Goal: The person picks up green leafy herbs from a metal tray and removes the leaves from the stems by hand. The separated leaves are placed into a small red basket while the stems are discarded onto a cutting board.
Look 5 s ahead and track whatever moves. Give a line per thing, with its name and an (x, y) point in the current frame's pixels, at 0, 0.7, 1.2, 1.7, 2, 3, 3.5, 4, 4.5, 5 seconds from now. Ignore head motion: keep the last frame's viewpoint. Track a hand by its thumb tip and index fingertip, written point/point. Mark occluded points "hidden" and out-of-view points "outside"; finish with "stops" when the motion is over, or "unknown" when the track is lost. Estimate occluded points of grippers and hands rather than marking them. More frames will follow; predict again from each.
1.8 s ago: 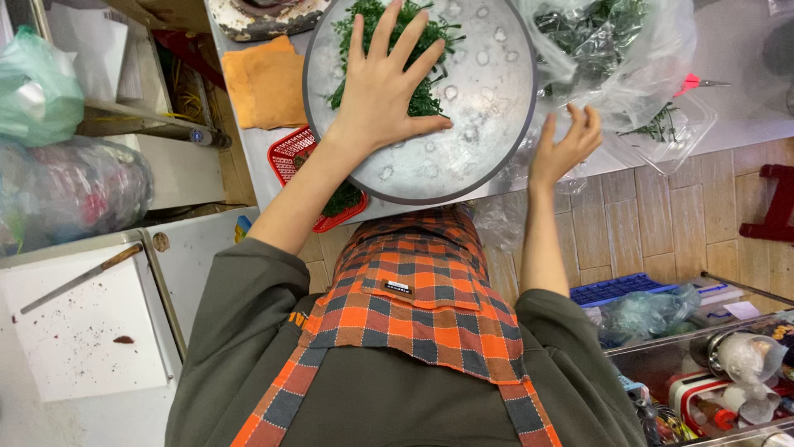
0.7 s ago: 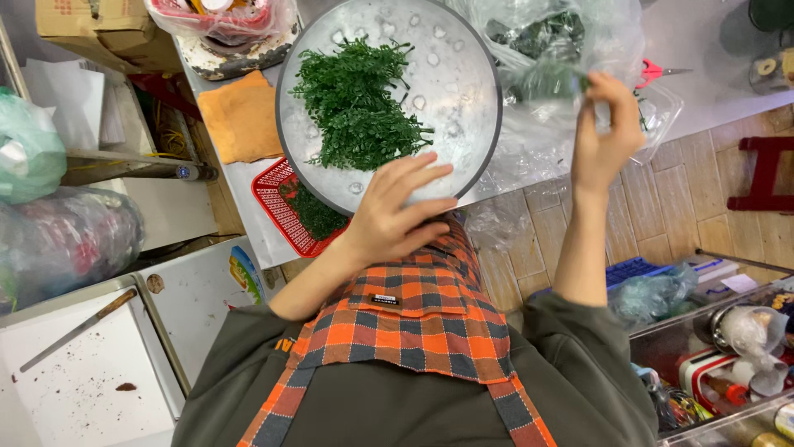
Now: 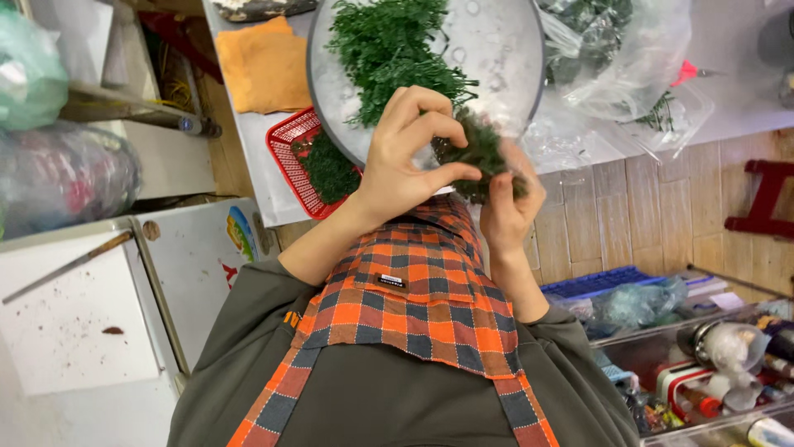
small bunch of green herbs: (475, 155) (391, 225) (422, 205) (415, 203) (422, 203) hidden hidden hidden hidden hidden
small clear plastic wrapper: (481, 151) (382, 225) (384, 197) (404, 206) (426, 203) (537, 135) (517, 126) (518, 197) stops
green herb sprig: hidden hidden hidden hidden hidden hidden hidden hidden (543, 77) (487, 133)
left hand: (475, 175)/(453, 142) (338, 209)/(338, 218) (323, 147)/(330, 156) (389, 229)/(390, 184) (417, 226)/(409, 167) unknown
right hand: (503, 175)/(501, 133) (404, 227)/(403, 187) (467, 187)/(444, 146) (454, 211)/(435, 170) (470, 234)/(446, 176) (548, 128)/(565, 118) (535, 105)/(545, 107) (487, 86)/(491, 72) (558, 99)/(569, 103) (517, 148)/(525, 150)

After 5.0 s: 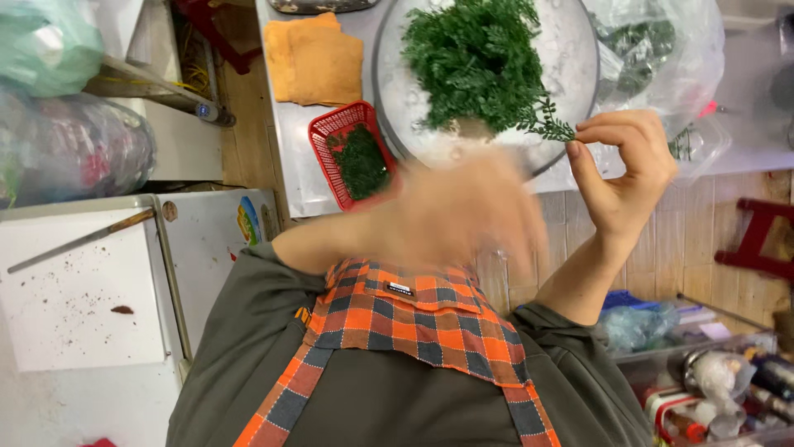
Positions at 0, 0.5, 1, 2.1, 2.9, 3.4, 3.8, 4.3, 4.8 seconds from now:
green herb sprig: (546, 125) (520, 136) (536, 173) (408, 269) (467, 217) (562, 234) (486, 207) (465, 231) (570, 214)
left hand: (453, 170)/(468, 165) (520, 309)/(547, 288) (521, 227)/(530, 189) (319, 237)/(316, 257) (454, 216)/(451, 198) (428, 243)/(431, 268) (404, 173)/(401, 160) (461, 224)/(454, 212) (432, 254)/(427, 257)
right hand: (574, 142)/(583, 144) (543, 138)/(552, 137) (528, 173)/(540, 165) (412, 269)/(418, 285) (475, 211)/(471, 239) (563, 225)/(553, 248) (495, 210)/(488, 233) (473, 217)/(475, 243) (574, 208)/(553, 233)

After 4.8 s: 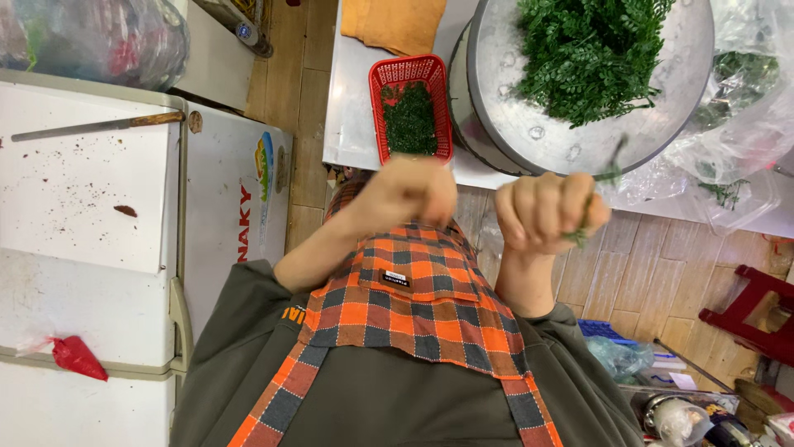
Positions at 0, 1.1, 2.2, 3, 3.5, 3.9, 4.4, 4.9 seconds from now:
green herb sprig: (591, 201) (561, 200) (615, 187) (489, 158) (466, 208) (492, 194) (469, 222) (505, 147)
left hand: (435, 202)/(429, 206) (455, 212)/(444, 220) (395, 162)/(398, 175) (483, 163)/(488, 145) (460, 218)/(450, 210) (467, 208)/(509, 197) (473, 230)/(466, 220) (449, 150)/(472, 139)
right hand: (598, 195)/(565, 218) (571, 187)/(540, 217) (618, 175)/(587, 207) (487, 155)/(481, 158) (486, 219)/(482, 225) (491, 195)/(485, 214) (495, 223)/(492, 239) (520, 163)/(502, 162)

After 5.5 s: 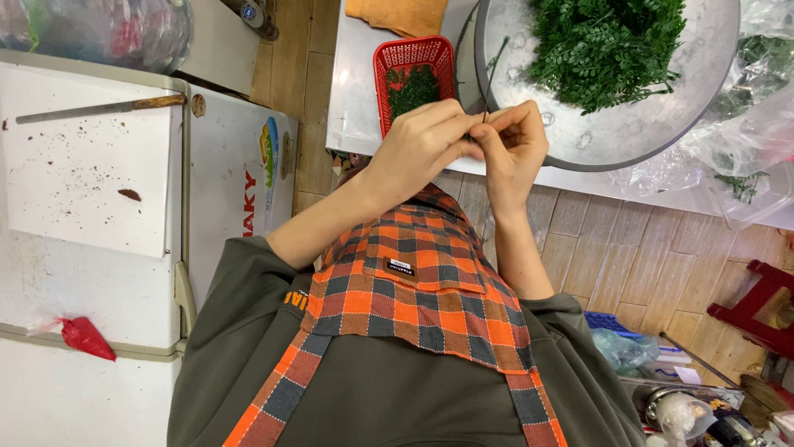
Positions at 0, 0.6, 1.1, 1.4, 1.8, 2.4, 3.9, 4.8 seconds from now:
clear plastic container of stems: (747, 192) (747, 192) (747, 192) (747, 192) (747, 192) (747, 192) (747, 192) outside
green herb sprig: (488, 99) (524, 141) (434, 113) (436, 109) (423, 114) (426, 202) (412, 119) (586, 135)
left hand: (480, 152)/(477, 120) (441, 182)/(433, 188) (419, 97)/(423, 88) (429, 86)/(441, 72) (426, 111)/(426, 127) (422, 193)/(428, 211) (431, 115)/(424, 112) (579, 135)/(592, 119)
right hand: (477, 120)/(496, 128) (501, 195)/(501, 204) (445, 111)/(437, 116) (442, 109)/(440, 120) (432, 165)/(434, 169) (437, 238)/(440, 240) (712, 197)/(690, 199) outside

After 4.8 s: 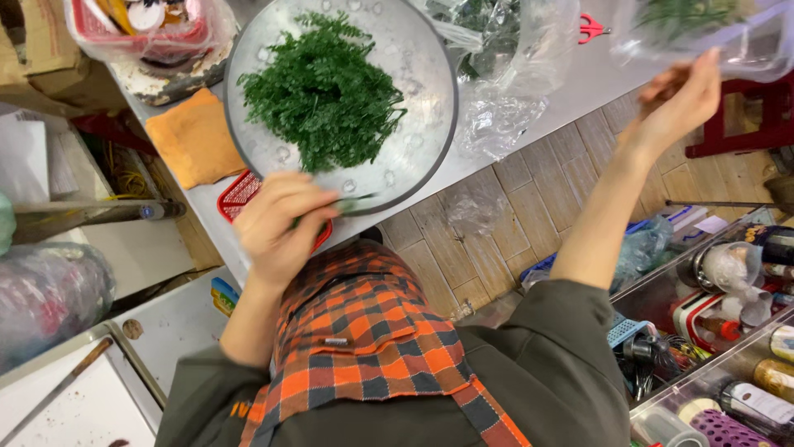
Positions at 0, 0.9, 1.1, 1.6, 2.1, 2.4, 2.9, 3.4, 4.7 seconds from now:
clear plastic container of stems: (701, 27) (165, 196) (187, 148) (198, 147) (182, 164) stops
green herb sprig: hidden hidden hidden hidden (381, 106) (435, 108) (296, 209) (302, 297) (288, 278)
left hand: (334, 203)/(325, 193) (120, 235)/(85, 219) (144, 172)/(125, 162) (181, 168)/(147, 154) (369, 121)/(358, 90) (369, 113)/(358, 92) (288, 203)/(273, 193) (247, 308)/(262, 317) (235, 296)/(253, 300)
right hand: (714, 61)/(676, 80) (247, 275)/(240, 270) (274, 296)/(274, 291) (375, 155)/(375, 153) (390, 105)/(393, 104) (465, 93)/(474, 93) (318, 207)/(324, 177) (321, 281)/(341, 283) (307, 244)/(332, 260)

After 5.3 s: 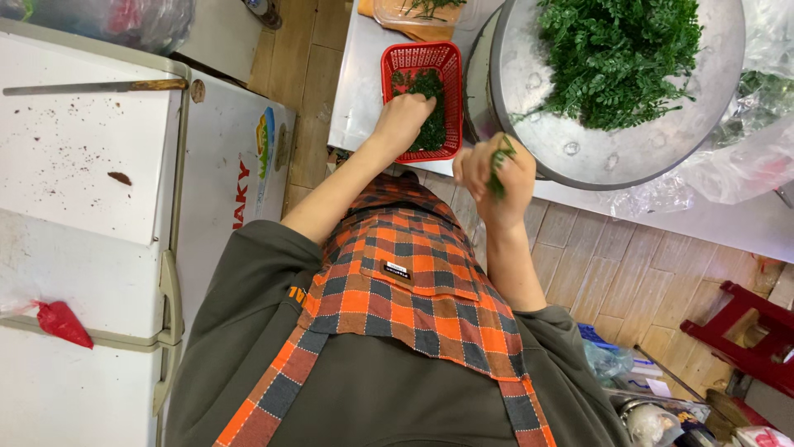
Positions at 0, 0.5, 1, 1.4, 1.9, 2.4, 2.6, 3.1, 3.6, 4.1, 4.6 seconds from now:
green herb sprig: (501, 159) (475, 130) (477, 157) (589, 167) (510, 136) (488, 159) (546, 199) (539, 129) (490, 149) (512, 180) (483, 168)
left hand: (417, 110)/(435, 93) (478, 119)/(463, 123) (475, 163)/(457, 175) (409, 173)/(404, 196) (444, 112)/(463, 80) (479, 177)/(466, 163) (453, 204)/(450, 205) (448, 96)/(448, 87) (480, 146)/(478, 130) (446, 156)/(445, 168) (466, 178)/(469, 174)
right hand: (508, 156)/(492, 176) (473, 129)/(477, 132) (485, 166)/(487, 170) (591, 160)/(564, 176) (522, 133)/(498, 160) (498, 162)/(487, 187) (552, 193)/(529, 212) (517, 135)/(506, 108) (485, 149)/(489, 143) (534, 201)/(525, 215) (504, 178)/(490, 193)

